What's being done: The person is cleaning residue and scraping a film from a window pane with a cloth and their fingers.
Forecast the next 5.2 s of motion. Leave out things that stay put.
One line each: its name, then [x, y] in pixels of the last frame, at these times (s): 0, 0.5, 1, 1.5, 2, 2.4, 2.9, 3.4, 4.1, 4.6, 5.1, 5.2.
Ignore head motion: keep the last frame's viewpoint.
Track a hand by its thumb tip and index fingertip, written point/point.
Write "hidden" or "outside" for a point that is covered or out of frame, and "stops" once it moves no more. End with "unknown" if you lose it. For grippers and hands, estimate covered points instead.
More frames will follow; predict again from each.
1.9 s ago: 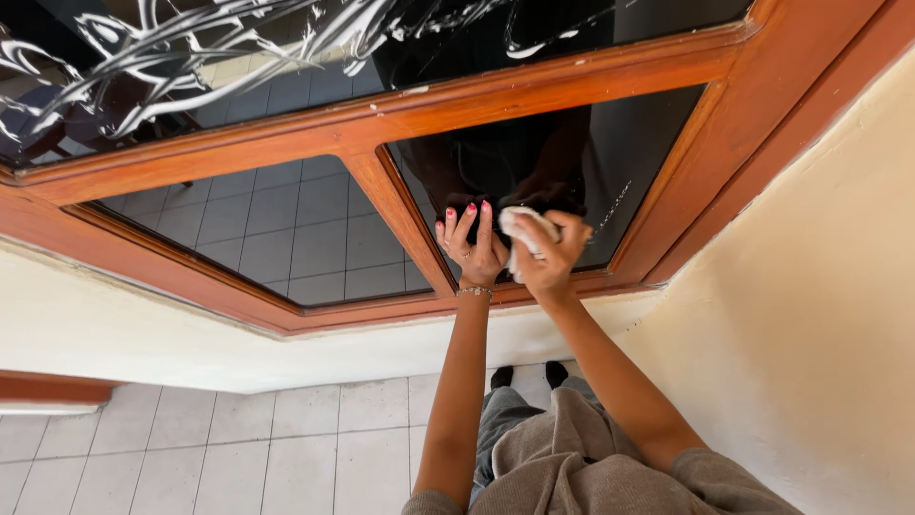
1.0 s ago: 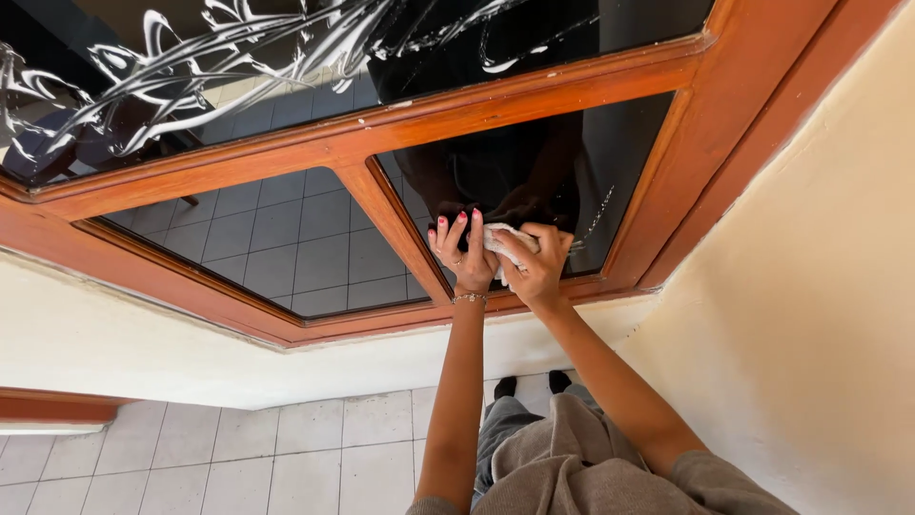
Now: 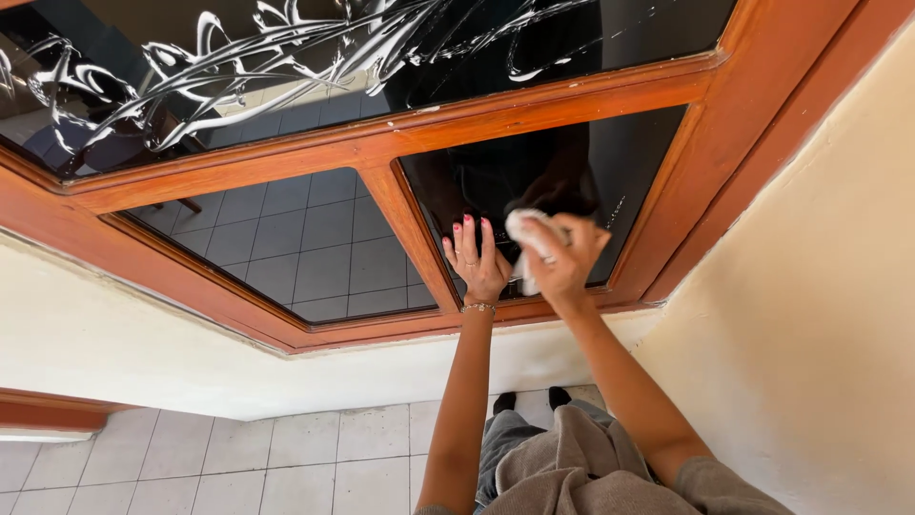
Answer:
white cloth: [532, 237] [515, 205] [512, 203] [510, 194] [497, 183] [480, 194] [487, 185] [458, 179] [458, 244] [460, 233] [526, 214] [499, 232]
left hand: [483, 241]/[484, 215] [468, 247]/[469, 249] [426, 245]/[411, 241] [424, 244]/[408, 231] [412, 238]/[375, 229] [406, 242]/[376, 231] [408, 242]/[384, 230] [407, 244]/[385, 232] [408, 241]/[391, 228] [410, 241]/[395, 228] [461, 220]/[407, 222] [446, 220]/[405, 220]
right hand: [519, 239]/[526, 225] [491, 217]/[493, 194] [503, 210]/[510, 184] [492, 204]/[498, 179] [480, 187]/[486, 161] [463, 213]/[461, 185] [468, 187]/[471, 158] [444, 195]/[439, 162] [462, 256]/[443, 239] [460, 242]/[446, 227] [518, 228]/[524, 198] [495, 238]/[495, 214]

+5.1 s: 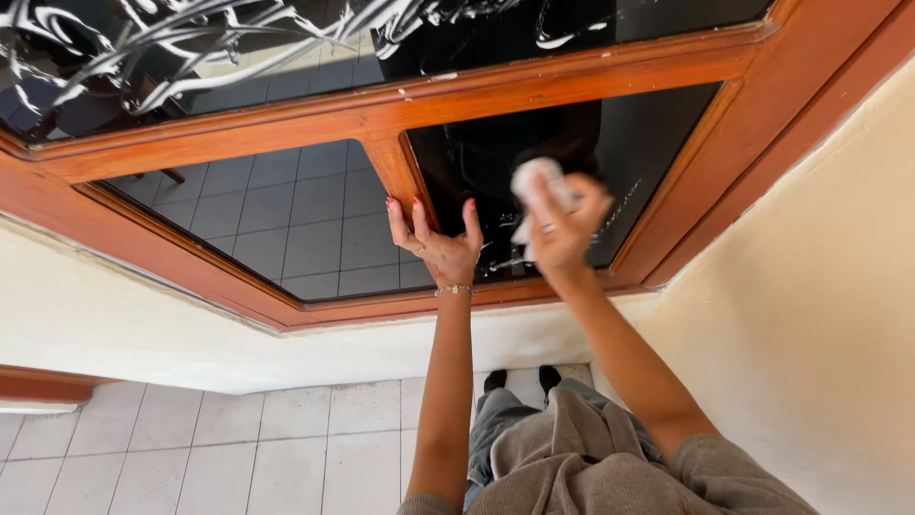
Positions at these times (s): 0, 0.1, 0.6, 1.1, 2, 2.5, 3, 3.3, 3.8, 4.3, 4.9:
white cloth: [538, 193] [509, 212] [555, 189] [576, 205] [565, 235] [588, 233] [591, 220] [561, 237] [575, 232] [576, 224] [543, 248]
left hand: [470, 199]/[415, 199] [455, 199]/[413, 197] [447, 202]/[416, 192] [520, 206]/[511, 194] [507, 204]/[499, 190] stops
right hand: [529, 208]/[536, 177] [505, 218]/[506, 193] [549, 193]/[555, 171] [572, 211]/[579, 188] [554, 239]/[562, 224] [576, 230]/[589, 216] [579, 219]/[599, 198] [551, 235]/[559, 218] [564, 233]/[575, 217] [565, 224]/[575, 203] [532, 253]/[533, 232]

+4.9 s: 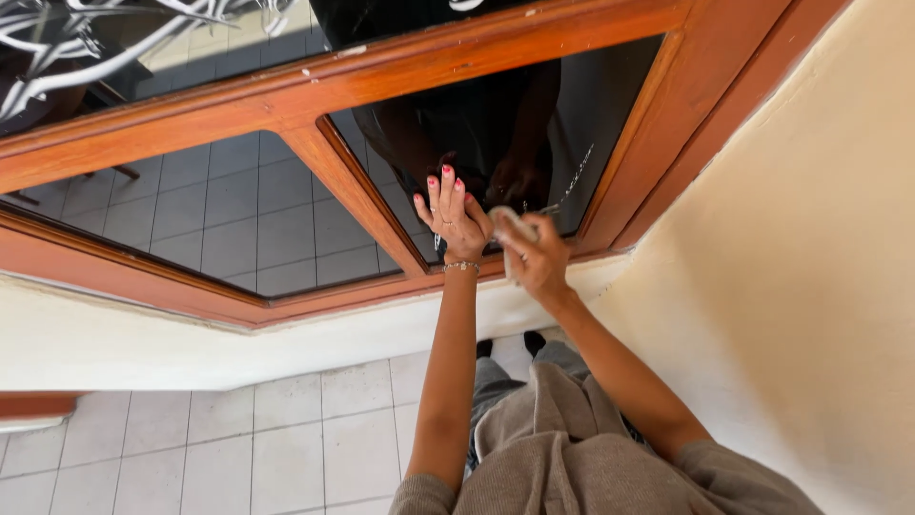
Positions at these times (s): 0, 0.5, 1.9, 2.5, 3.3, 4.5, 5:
white cloth: [509, 235] [506, 229] [518, 211] [509, 234] [487, 243] [464, 244] [461, 232]
left hand: [462, 194]/[455, 179] [452, 220]/[437, 208] [455, 230]/[445, 218] [454, 227]/[442, 215] [453, 229]/[436, 218] [474, 229]/[462, 218] [483, 212]/[463, 219]
right hand: [499, 240]/[497, 219] [503, 236]/[506, 212] [502, 206]/[509, 198] [501, 231]/[505, 221] [479, 238]/[476, 226] [521, 176]/[556, 140] [511, 187]/[520, 157]

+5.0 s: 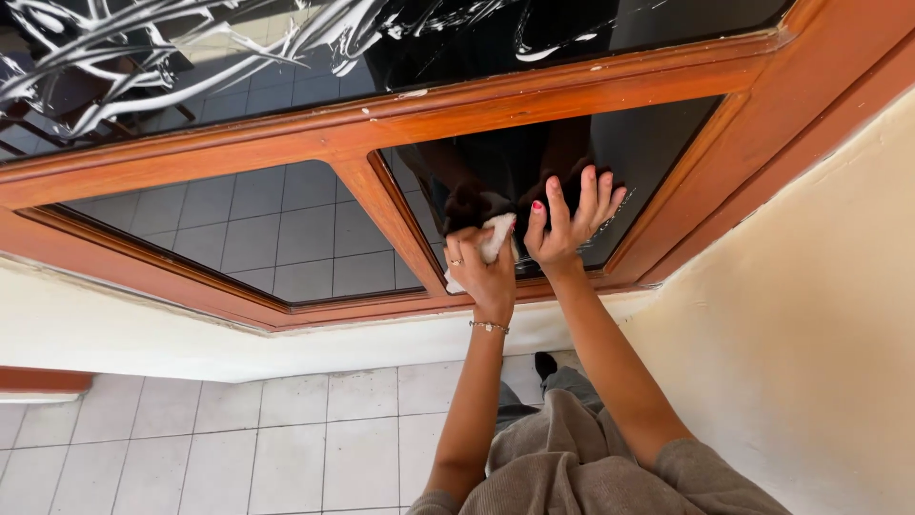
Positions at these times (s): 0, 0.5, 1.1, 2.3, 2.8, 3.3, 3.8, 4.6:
left hand: [510, 225]/[490, 230] [503, 222]/[483, 233] [501, 223]/[486, 238] [498, 238]/[482, 251] [509, 240]/[494, 248] [517, 242]/[503, 246] [512, 229]/[496, 239] [517, 246]/[503, 250]
right hand: [540, 204]/[552, 174] [541, 196]/[550, 171] [543, 199]/[548, 174] [543, 196]/[544, 176] [543, 196]/[542, 177] [545, 195]/[544, 175] [546, 195]/[544, 176] [531, 215]/[533, 198]

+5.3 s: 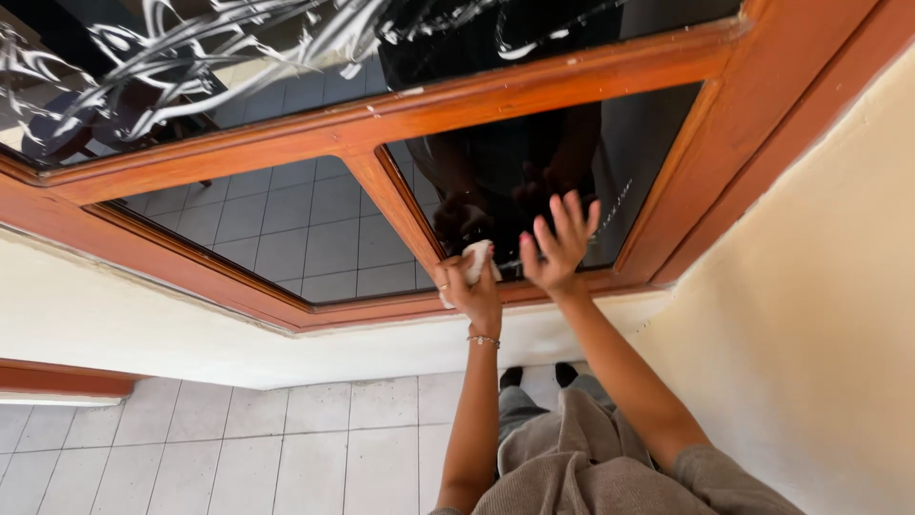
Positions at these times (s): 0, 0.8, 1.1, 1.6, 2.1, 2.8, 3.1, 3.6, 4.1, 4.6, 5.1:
white cloth: [475, 263] [470, 263] [459, 248] [455, 256] [449, 258] [460, 269] [449, 269] [455, 268] [453, 264] [511, 285] [485, 265]
left hand: [494, 248]/[478, 256] [487, 252]/[475, 256] [479, 229]/[462, 240] [476, 237]/[458, 247] [466, 235]/[453, 253] [481, 254]/[464, 266] [467, 247]/[455, 260] [465, 253]/[455, 268] [458, 247]/[450, 266] [487, 268]/[483, 273] [485, 252]/[473, 255]
right hand: [525, 235]/[537, 214] [499, 222]/[498, 197] [499, 223]/[498, 200] [499, 225]/[495, 205] [501, 230]/[495, 211] [506, 228]/[500, 209] [508, 231]/[501, 211] [507, 226]/[500, 206] [505, 226]/[501, 205] [528, 251]/[539, 251] [496, 261]/[505, 240]

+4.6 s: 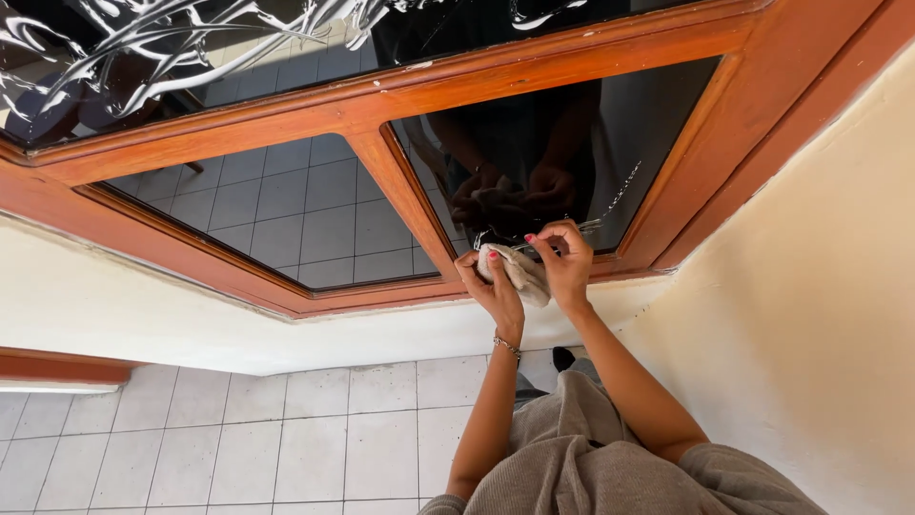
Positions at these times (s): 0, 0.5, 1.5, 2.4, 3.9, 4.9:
white cloth: [513, 270] [487, 250] [496, 255] [489, 246] stops
left hand: [489, 253]/[485, 258] [487, 237]/[475, 240] [496, 239]/[486, 252] [489, 233]/[478, 240] [488, 234]/[476, 245] [484, 235]/[474, 247]
right hand: [531, 236]/[541, 236] [498, 246]/[507, 225] [546, 211]/[555, 188] [548, 210]/[554, 190] [548, 215]/[555, 196] [546, 218]/[552, 198]

